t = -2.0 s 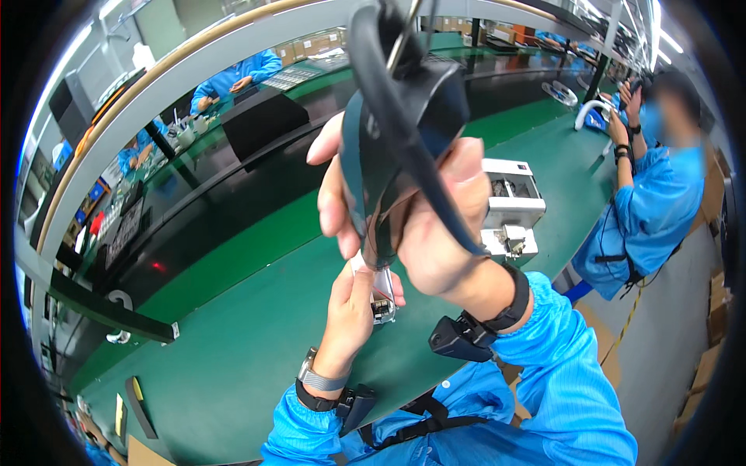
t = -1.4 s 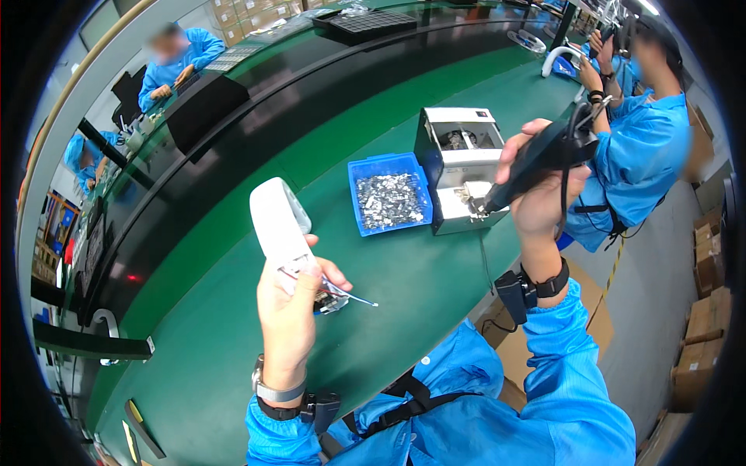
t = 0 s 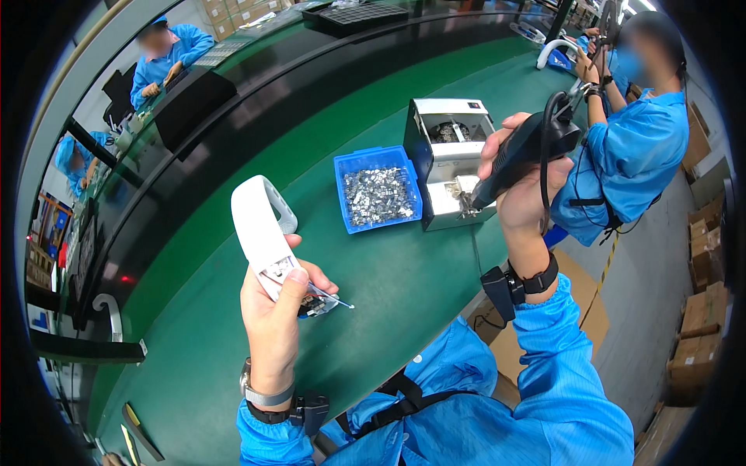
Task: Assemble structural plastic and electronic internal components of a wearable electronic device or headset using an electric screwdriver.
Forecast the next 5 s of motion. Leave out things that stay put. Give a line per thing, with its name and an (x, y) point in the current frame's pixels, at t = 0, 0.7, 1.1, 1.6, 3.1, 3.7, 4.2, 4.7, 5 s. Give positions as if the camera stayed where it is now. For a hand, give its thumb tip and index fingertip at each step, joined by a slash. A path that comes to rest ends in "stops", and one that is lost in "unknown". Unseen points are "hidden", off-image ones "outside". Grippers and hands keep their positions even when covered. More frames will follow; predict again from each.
dark electric screwdriver: (522, 155) (526, 108) (424, 109) (388, 114) hidden (438, 128) (451, 140) stops
white curved neckband housing: (261, 227) (279, 219) (277, 213) (274, 214) (271, 229) (266, 229) (257, 236) stops
left hand: (299, 266)/(296, 238) (324, 264)/(327, 242) (326, 263)/(326, 245) (326, 264)/(325, 250) (338, 282)/(315, 241) (333, 280)/(312, 241) (316, 272)/(303, 238) (312, 270)/(302, 238) unknown

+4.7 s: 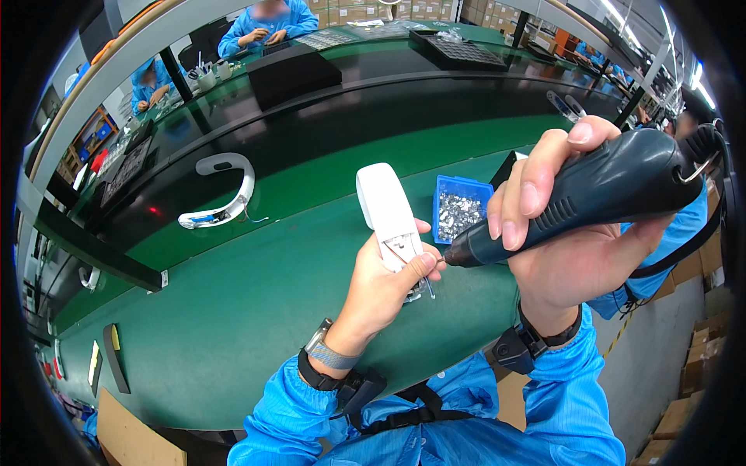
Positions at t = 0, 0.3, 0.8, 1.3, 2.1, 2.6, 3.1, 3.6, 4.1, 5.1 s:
dark electric screwdriver: (577, 192) (576, 191) (577, 188) (576, 185) (570, 176) (548, 171) (508, 174) (558, 178) (461, 162) (461, 162)
white curved neckband housing: (388, 210) (388, 210) (388, 210) (390, 211) (402, 208) (397, 209) (388, 211) (375, 223) (292, 201) (229, 216)
right hand: (683, 211)/(579, 122) (682, 207)/(575, 118) (679, 203)/(570, 119) (675, 199)/(561, 118) (682, 186)/(572, 82) (666, 182)/(531, 82) (653, 181)/(460, 109) (681, 191)/(540, 75) (462, 253)/(482, 219) (429, 282)/(436, 283)

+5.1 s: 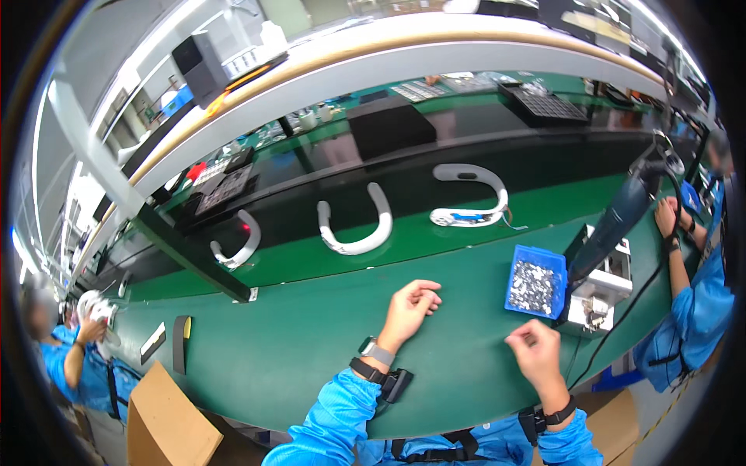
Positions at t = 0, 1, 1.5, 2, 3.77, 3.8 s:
black power bank: (200, 69) (200, 69) (180, 92) (346, 340) (362, 389) (362, 388)
left hand: (432, 295)/(438, 288) (213, 175)/(172, 159) (202, 99)/(172, 105) (353, 351)/(328, 314) (353, 393)/(368, 378) (352, 392)/(367, 377)
right hand: (511, 337)/(517, 338) (508, 293)/(508, 288) (489, 288)/(491, 281) (487, 288)/(490, 273) (476, 300)/(478, 293) (475, 299)/(478, 293)

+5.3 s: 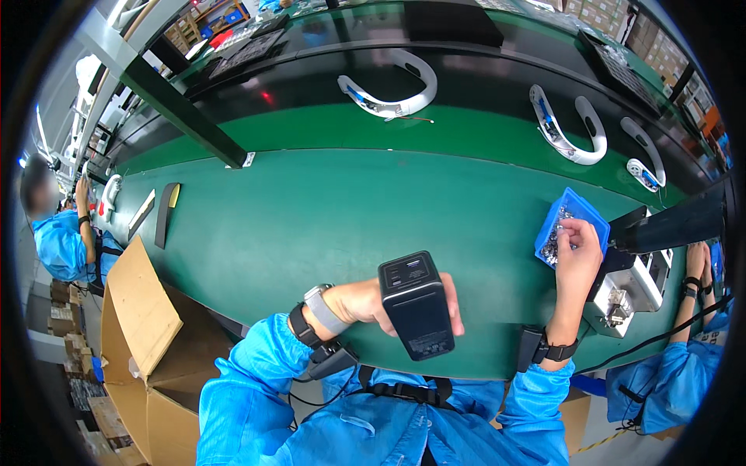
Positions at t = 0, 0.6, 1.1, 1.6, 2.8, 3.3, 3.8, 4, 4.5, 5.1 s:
white curved neckband housing: (403, 107) (403, 107) (403, 107) (403, 107) (403, 107) (403, 107) (403, 107) (403, 107) (403, 107) (537, 130)
black power bank: (416, 305) (425, 316) (412, 319) (389, 288) (522, 374) (557, 407) (571, 392) (596, 391) (714, 262) (714, 262)
left hand: (415, 335)/(448, 314) (397, 348)/(452, 322) (418, 345)/(433, 291) (391, 281)/(392, 253) (507, 364)/(560, 347) (551, 395)/(600, 379) (569, 378)/(607, 361) (581, 383)/(624, 366) (484, 130)/(490, 117) (545, 142)/(534, 132)
right hand: (564, 234)/(566, 225) (557, 234)/(558, 222) (549, 232)/(549, 219) (539, 226)/(541, 213) (506, 216)/(511, 205) (510, 204)/(510, 196) (515, 209)/(516, 201) (515, 205)/(517, 201) (538, 208)/(539, 198) (529, 212)/(534, 205)

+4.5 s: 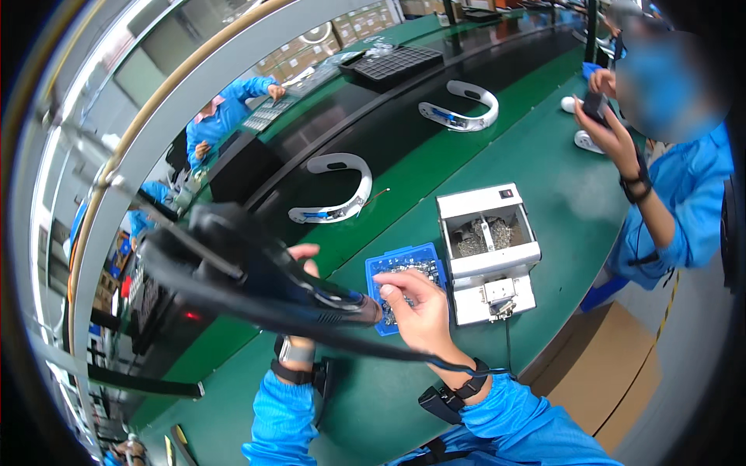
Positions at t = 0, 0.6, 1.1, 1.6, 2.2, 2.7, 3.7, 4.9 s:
dark electric screwdriver: (262, 280) (262, 280) (262, 280) (262, 280) (262, 280) (262, 280) (262, 280) (497, 190)
white curved neckband housing: (356, 204) (380, 187) (268, 257) (261, 352) (276, 347) (264, 354) (285, 357) (296, 366)
left hand: (313, 262)/(309, 249) (384, 199)/(371, 199) (272, 278)/(287, 275) (290, 369)/(297, 347) (315, 388)/(305, 347) (295, 381)/(304, 342) (308, 385)/(318, 350) (308, 384)/(337, 370)
right hand: (387, 287)/(382, 280) (385, 296)/(383, 288) (389, 295)/(386, 292) (373, 350)/(367, 343) (315, 379)/(313, 375) (332, 430)/(326, 432) (329, 399)/(307, 390) (407, 313)/(383, 204)

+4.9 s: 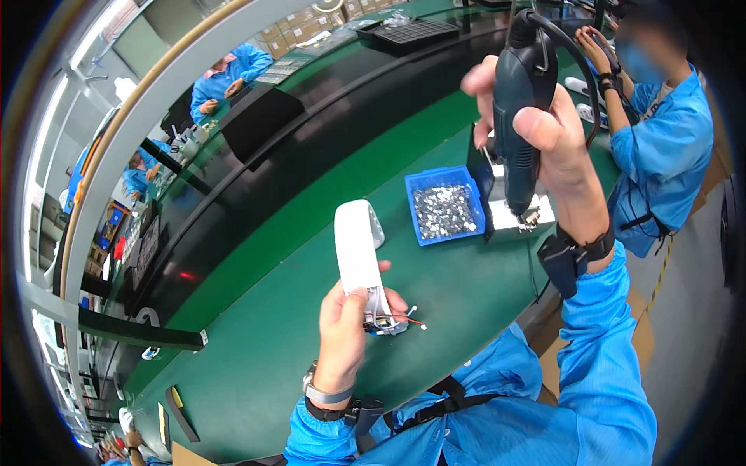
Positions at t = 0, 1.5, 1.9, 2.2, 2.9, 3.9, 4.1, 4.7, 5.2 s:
dark electric screwdriver: (521, 116) (465, 100) (347, 140) (340, 146) (342, 153) (571, 176) (567, 177) (563, 175) (564, 171)
white curved neckband housing: (357, 250) (363, 228) (362, 221) (363, 221) (358, 221) (366, 228) stops
left hand: (358, 283)/(385, 271) (368, 253)/(395, 243) (368, 248)/(397, 241) (368, 247)/(398, 241) (371, 248)/(396, 244) (391, 266)/(395, 243) stops
right hand: (518, 112)/(472, 77) (585, 28)/(379, 30) (405, 39)/(232, 127) (352, 67)/(233, 135) (318, 77)/(254, 150) (615, 189)/(559, 142) (612, 192)/(556, 142) (607, 181)/(552, 140) (610, 178)/(554, 135)

